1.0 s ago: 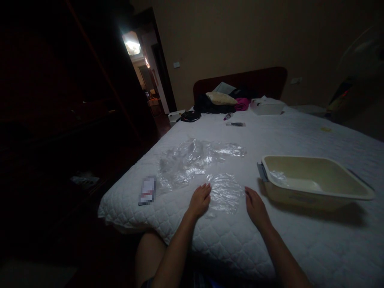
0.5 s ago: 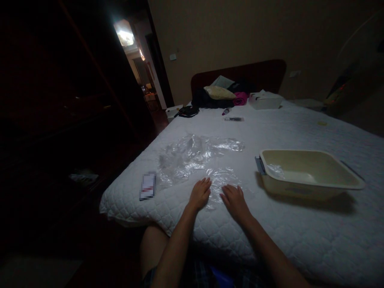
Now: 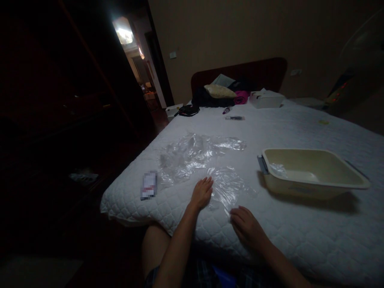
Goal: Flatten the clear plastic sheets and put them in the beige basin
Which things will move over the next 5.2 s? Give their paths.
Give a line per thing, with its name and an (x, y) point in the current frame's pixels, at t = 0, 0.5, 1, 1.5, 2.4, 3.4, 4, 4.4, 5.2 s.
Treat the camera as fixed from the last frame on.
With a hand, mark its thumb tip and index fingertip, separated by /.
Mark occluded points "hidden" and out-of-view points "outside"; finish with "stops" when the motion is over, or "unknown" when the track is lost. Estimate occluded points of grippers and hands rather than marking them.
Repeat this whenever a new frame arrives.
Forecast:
clear plastic sheet: (227, 189) (227, 186) (228, 185) (227, 185) (226, 180) (225, 189) stops
right hand: (235, 222)/(230, 220) (216, 206)/(216, 204) (220, 206)/(216, 203) (219, 206)/(218, 206) (224, 201)/(221, 200) (224, 207)/(228, 206) (229, 204)/(227, 201) (236, 213)/(232, 208) (237, 204)/(237, 201)

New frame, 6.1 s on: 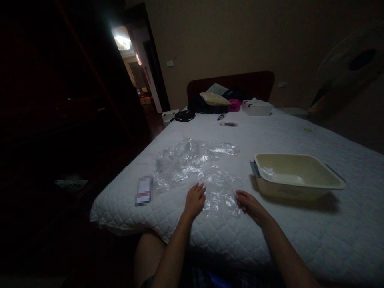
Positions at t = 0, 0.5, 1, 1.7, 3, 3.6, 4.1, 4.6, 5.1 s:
left hand: (204, 196)/(207, 188) (204, 196)/(207, 188) (206, 197)/(206, 188) (204, 194)/(205, 189) (201, 199)/(205, 192) (205, 203)/(209, 198) (205, 207)/(210, 203) (206, 204)/(208, 203) (208, 203)/(207, 203)
right hand: (237, 197)/(236, 194) (247, 198)/(245, 196) (252, 207)/(249, 207) (254, 205)/(250, 203) (206, 224)/(202, 219) (210, 219)/(204, 217) (213, 211)/(210, 209) (214, 195)/(213, 195) (214, 195)/(214, 196)

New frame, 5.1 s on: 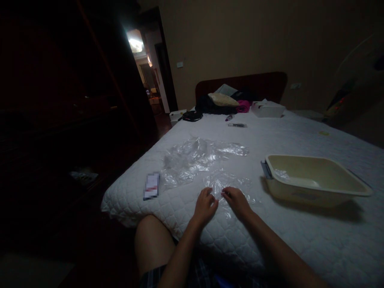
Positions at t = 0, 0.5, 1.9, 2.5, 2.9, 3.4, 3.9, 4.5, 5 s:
left hand: (217, 202)/(216, 201) (217, 203)/(216, 198) (221, 212)/(225, 210) (221, 212)/(224, 210) (221, 212)/(225, 208) (222, 212)/(226, 209) (221, 212)/(222, 209) (223, 210)/(227, 204) (224, 209)/(227, 208)
right hand: (223, 194)/(223, 194) (223, 195)/(224, 196) (233, 211)/(226, 206) (225, 195)/(224, 190) (224, 188)/(223, 186) (224, 205)/(219, 200) (246, 204)/(241, 199) (253, 225)/(242, 217) (251, 223)/(244, 222)

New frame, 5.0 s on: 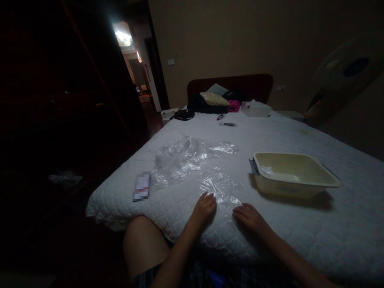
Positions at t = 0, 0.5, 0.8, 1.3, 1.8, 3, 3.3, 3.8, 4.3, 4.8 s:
left hand: (215, 206)/(218, 205) (216, 211)/(219, 207) (211, 208)/(214, 203) (212, 209)/(215, 207) (212, 209)/(215, 207) (218, 211)/(221, 207) (218, 211)/(220, 208) (215, 211)/(219, 207) (214, 211)/(216, 207) (224, 212)/(225, 201)
right hand: (240, 218)/(233, 217) (227, 206)/(223, 203) (222, 196)/(219, 195) (222, 191)/(219, 183) (220, 197)/(215, 193) (235, 208)/(229, 205) (226, 198)/(222, 195) (220, 196)/(216, 191) (237, 195)/(232, 190) (244, 199)/(239, 194)

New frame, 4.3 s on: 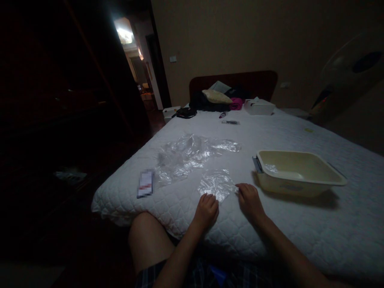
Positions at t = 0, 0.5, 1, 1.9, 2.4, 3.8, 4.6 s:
left hand: (217, 208)/(219, 204) (227, 209)/(228, 199) (228, 210)/(230, 202) (228, 211)/(230, 200) (229, 212)/(232, 198) (204, 180)/(202, 180) (203, 182)/(201, 180)
right hand: (240, 192)/(235, 188) (247, 197)/(242, 192) (241, 189)/(238, 186) (229, 185)/(230, 187) (241, 185)/(236, 180) (229, 177)/(228, 179) (228, 179)/(229, 177)

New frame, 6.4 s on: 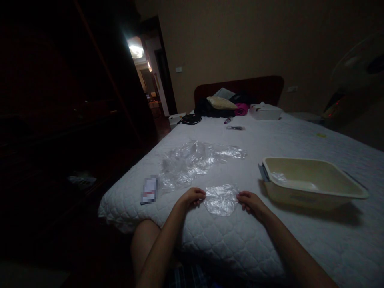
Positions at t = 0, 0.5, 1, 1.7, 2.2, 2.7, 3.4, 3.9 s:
clear plastic sheet: (221, 199) (221, 199) (221, 199) (220, 204) (221, 204) (217, 205) (217, 207) (218, 208)
left hand: (206, 197)/(206, 195) (206, 193)/(206, 197) (209, 196)/(206, 195) (207, 197)/(206, 195) (202, 201)/(207, 200) (203, 202)/(208, 198) (203, 209)/(207, 196) (211, 218)/(216, 214)
right hand: (237, 197)/(238, 197) (237, 193)/(237, 195) (236, 195)/(236, 195) (238, 198)/(237, 196) (244, 194)/(241, 187) (224, 207)/(219, 206) (225, 212)/(218, 210) (221, 211)/(218, 203)

